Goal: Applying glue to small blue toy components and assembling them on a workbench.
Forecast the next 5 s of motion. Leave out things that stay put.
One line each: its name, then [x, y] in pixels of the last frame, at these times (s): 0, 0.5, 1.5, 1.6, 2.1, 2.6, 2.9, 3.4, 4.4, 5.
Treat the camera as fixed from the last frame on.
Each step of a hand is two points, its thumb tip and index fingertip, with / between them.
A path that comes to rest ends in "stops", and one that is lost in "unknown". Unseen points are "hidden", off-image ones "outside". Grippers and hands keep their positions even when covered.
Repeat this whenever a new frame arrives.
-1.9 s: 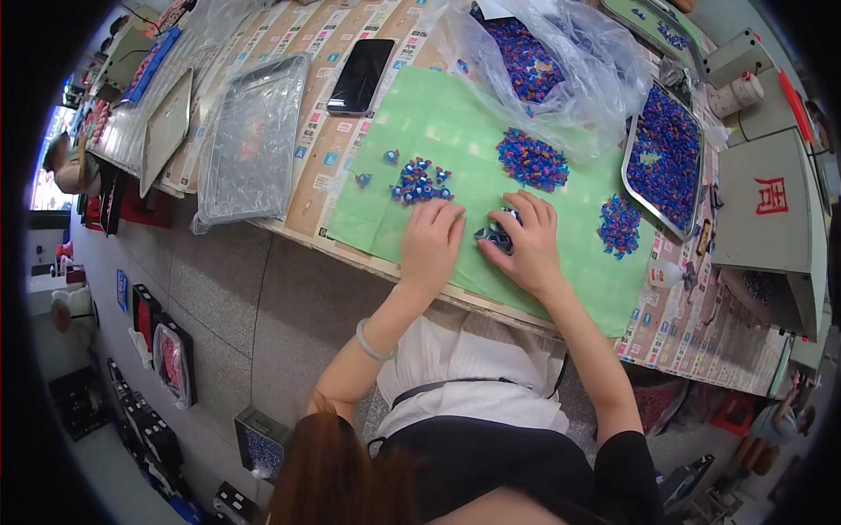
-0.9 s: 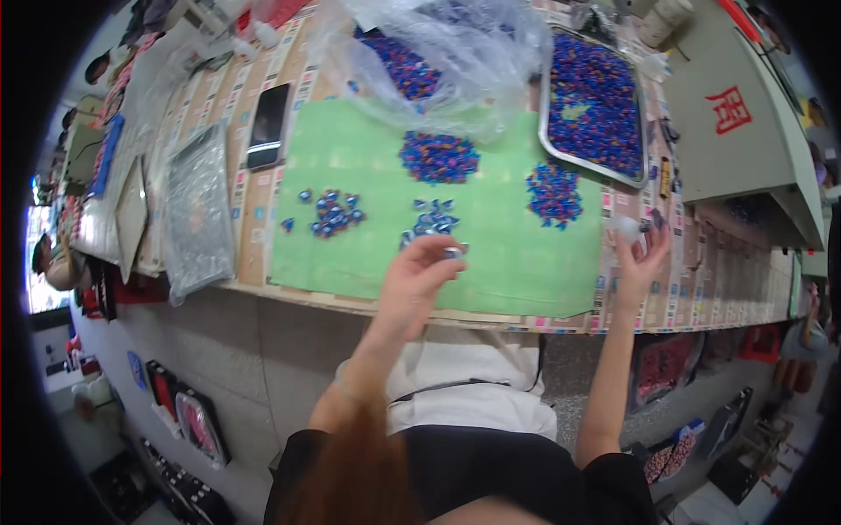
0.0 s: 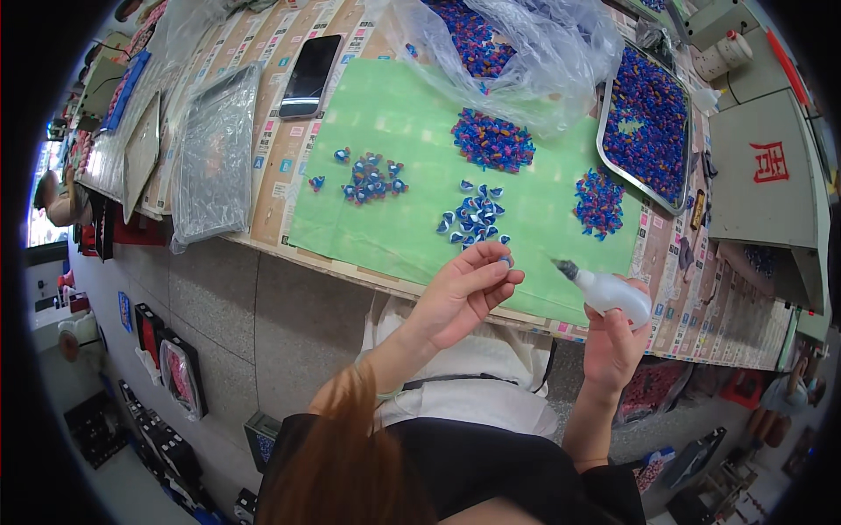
white plastic glue bottle: [611, 297] [609, 324] [668, 284] [666, 271] [666, 260] stops
blue and white toy piece: [507, 261] [517, 273] [501, 261] [498, 255] [505, 259] [525, 268] [528, 273] [535, 272] [537, 272] [544, 295]
tiny blue and red toy part: hidden hidden hidden hidden [599, 228] [548, 278] [537, 274] [542, 276] [542, 276] [552, 298]
left hand: [497, 264]/[506, 247] [503, 272]/[517, 257] [485, 263]/[499, 248] [482, 255]/[495, 242] [491, 257]/[502, 246] [511, 266]/[520, 256] [516, 271]/[525, 261] [530, 288]/[536, 257] [527, 288]/[537, 261] [531, 299]/[544, 281]
right hand: [615, 310]/[622, 281] [602, 345]/[634, 314] [665, 292]/[676, 280] [665, 274]/[679, 268] [609, 233]/[613, 232] [558, 281]/[557, 272] [547, 277]/[545, 270] [551, 275]/[547, 273] [555, 275]/[552, 273] [551, 309]/[557, 296]

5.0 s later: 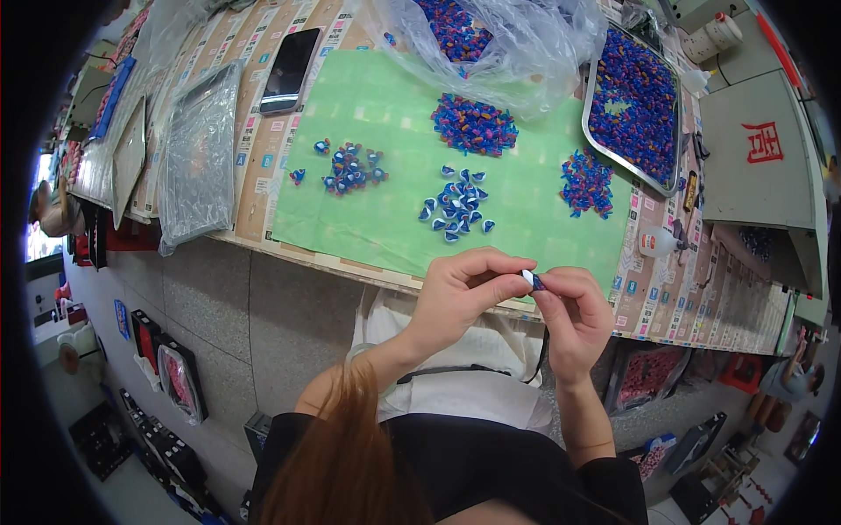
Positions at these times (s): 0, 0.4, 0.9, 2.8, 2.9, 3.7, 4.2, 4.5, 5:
white plastic glue bottle: [657, 241] [657, 241] [657, 241] [657, 241] [657, 241] [657, 241] [657, 241] [656, 241] [613, 293]
blue and white toy piece: [530, 280] [528, 281] [529, 275] [533, 295] [534, 294] [530, 280] [522, 267] [516, 255] [513, 252]
tiny blue and red toy part: [537, 282] [536, 285] [539, 277] [540, 297] [540, 296] [536, 284] [533, 266] [526, 259] [523, 256]
left hand: [516, 285]/[528, 265] [518, 285]/[529, 266] [518, 276]/[527, 262] [520, 306]/[534, 282] [520, 305]/[534, 282] [515, 286]/[527, 264] [509, 268]/[518, 255] [504, 249]/[516, 240] [500, 244]/[512, 237]
right hand: [537, 294]/[543, 280] [533, 294]/[544, 281] [549, 284]/[547, 275] [541, 304]/[548, 292] [541, 304]/[547, 292] [535, 296]/[547, 282] [650, 278]/[684, 273] [650, 243]/[666, 234] [605, 309]/[630, 281]

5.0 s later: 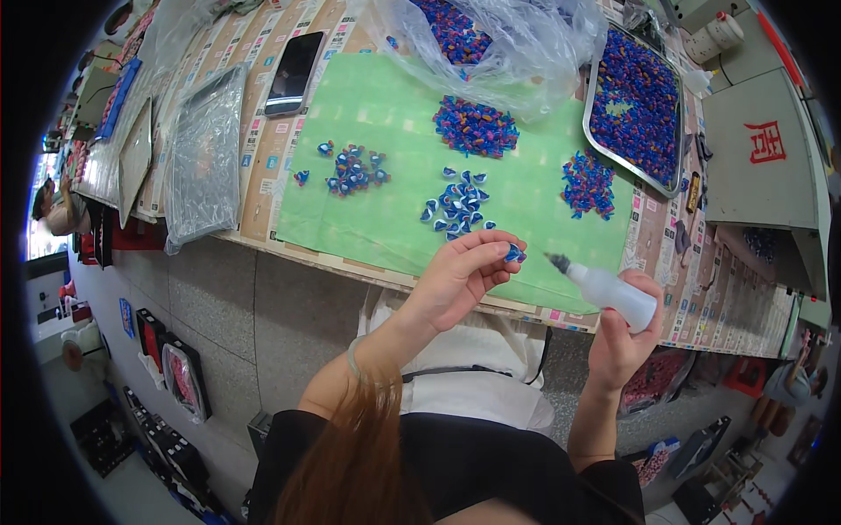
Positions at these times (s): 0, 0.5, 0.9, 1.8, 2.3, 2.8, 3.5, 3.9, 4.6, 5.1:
white plastic glue bottle: [611, 294] [594, 294] [594, 294] [662, 247] stops
blue and white toy piece: [513, 253] [512, 259] [513, 258] [489, 234] [475, 221] [505, 242] [516, 260] [514, 261] [516, 267] [518, 272]
tiny blue and red toy part: [522, 257] [520, 265] [521, 263] [498, 236] [484, 221] [515, 241] [521, 253] [520, 255] hidden hidden
tiny blue and red toy part: hidden hidden hidden hidden [508, 226] [522, 254] [518, 264] [516, 265] [523, 271] [523, 276]
right hand: [603, 311]/[629, 282] [585, 308]/[615, 286] [588, 308]/[614, 286] [519, 167]/[524, 163] [518, 228]/[520, 220] [533, 261]/[534, 250] [527, 270]/[531, 268] [524, 273]/[526, 268] [538, 270]/[530, 267] [529, 284]/[528, 268]

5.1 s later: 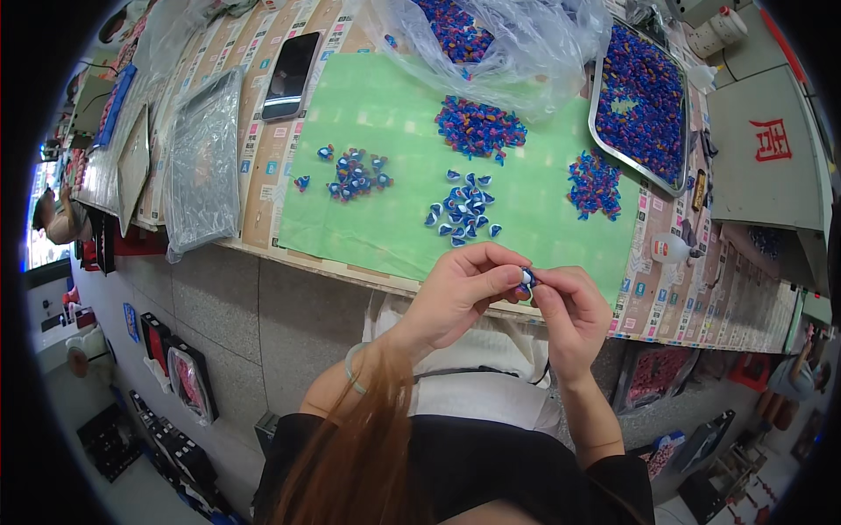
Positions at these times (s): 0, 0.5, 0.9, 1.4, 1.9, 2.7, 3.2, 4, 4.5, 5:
white plastic glue bottle: [670, 248] [670, 248] [670, 248] [670, 248] [662, 264] [601, 310] [600, 302] [673, 258] stops
blue and white toy piece: hidden hidden hidden hidden [494, 219] [510, 261] [514, 263] [513, 252] stops
left hand: [511, 272]/[522, 261] [507, 271]/[517, 265] [503, 266]/[512, 258] [436, 175]/[438, 168] [483, 221]/[494, 208] [497, 255]/[511, 245] stops
right hand: [539, 290]/[537, 275] [530, 288]/[531, 278] [538, 291]/[543, 270] [673, 269]/[690, 269] [667, 264]/[671, 244] [587, 329]/[617, 301] [592, 322]/[618, 297] [615, 229]/[618, 222] [595, 231]/[596, 219] [593, 217]/[597, 208]

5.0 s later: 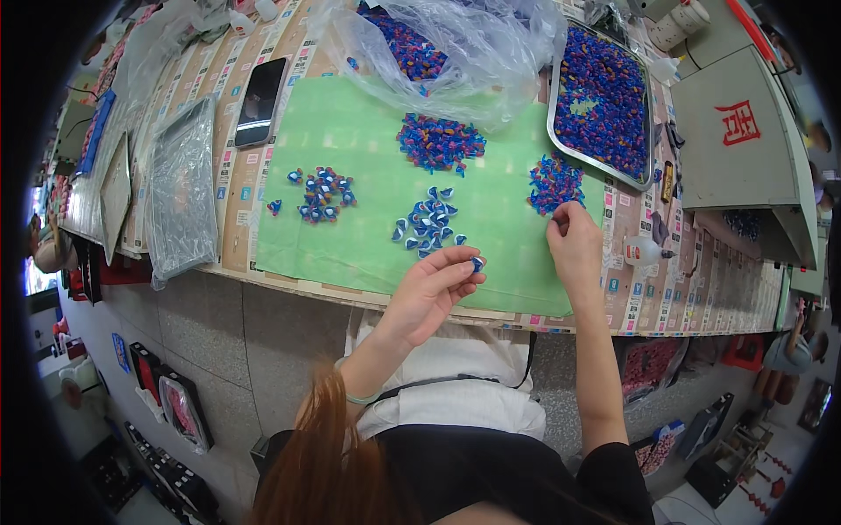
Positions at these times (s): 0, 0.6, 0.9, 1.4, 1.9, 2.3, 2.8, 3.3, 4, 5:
white plastic glue bottle: [643, 251] [643, 251] [643, 251] [643, 251] [643, 251] [643, 251] [643, 251] [640, 254] [558, 293] [640, 244]
blue and white toy piece: [476, 264] [486, 269] [487, 270] [488, 272] [494, 273] [493, 282] [490, 277] [477, 260] [476, 267] [456, 249]
tiny blue and red toy part: [553, 218] [500, 268] [496, 270] [494, 271] [500, 276] [503, 284] [501, 279] [489, 265] [484, 271] [466, 252]
left hand: [465, 266]/[473, 253] [474, 270]/[484, 255] [476, 273]/[485, 258] [486, 284]/[492, 257] [486, 287]/[494, 261] [481, 284]/[494, 270] [478, 273]/[491, 268] [463, 256]/[477, 248] [464, 263]/[476, 253] [442, 246]/[453, 235]
right hand: [559, 218]/[562, 210] [512, 271]/[506, 261] [505, 275]/[505, 266] [506, 274]/[504, 272] [512, 273]/[508, 273] [505, 293]/[507, 277] [526, 289]/[545, 266] [638, 254]/[647, 242] [554, 305]/[578, 286] [638, 248]/[652, 245]

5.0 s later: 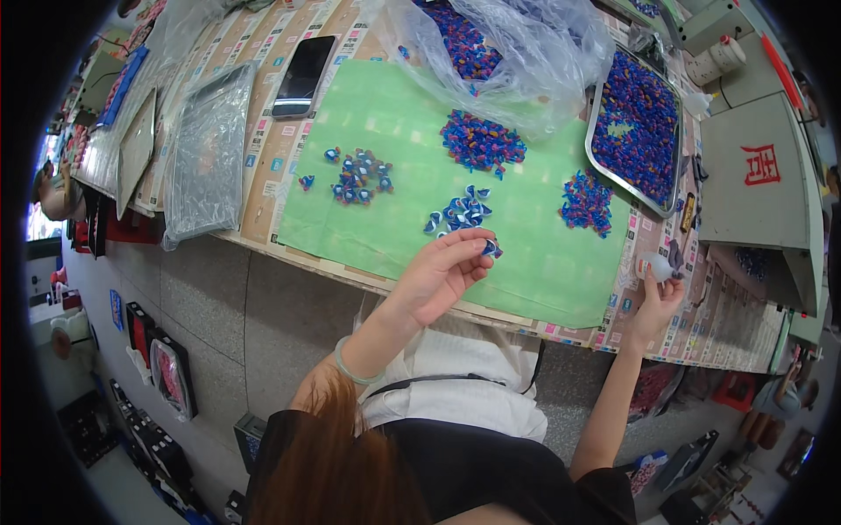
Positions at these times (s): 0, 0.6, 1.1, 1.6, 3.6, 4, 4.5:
blue and white toy piece: [489, 248] [467, 247] [497, 249] [510, 262] [510, 271] [442, 238] [377, 208]
tiny blue and red toy part: [498, 252] [480, 248] [507, 250] [515, 258] [517, 271] hidden hidden
tiny blue and red toy part: hidden [500, 171] [518, 262] [510, 268] [510, 277] hidden hidden
left hand: [475, 243]/[487, 234] [457, 243]/[467, 234] [487, 252]/[496, 239] [495, 269]/[503, 254] [501, 286]/[505, 252] [434, 199]/[431, 179] [479, 209]/[484, 193]
right hand: [654, 272]/[667, 271] [510, 173]/[514, 165] [527, 263]/[522, 253] [521, 271]/[521, 269] [545, 278]/[535, 275] [658, 288]/[677, 289] [658, 277]/[666, 262]

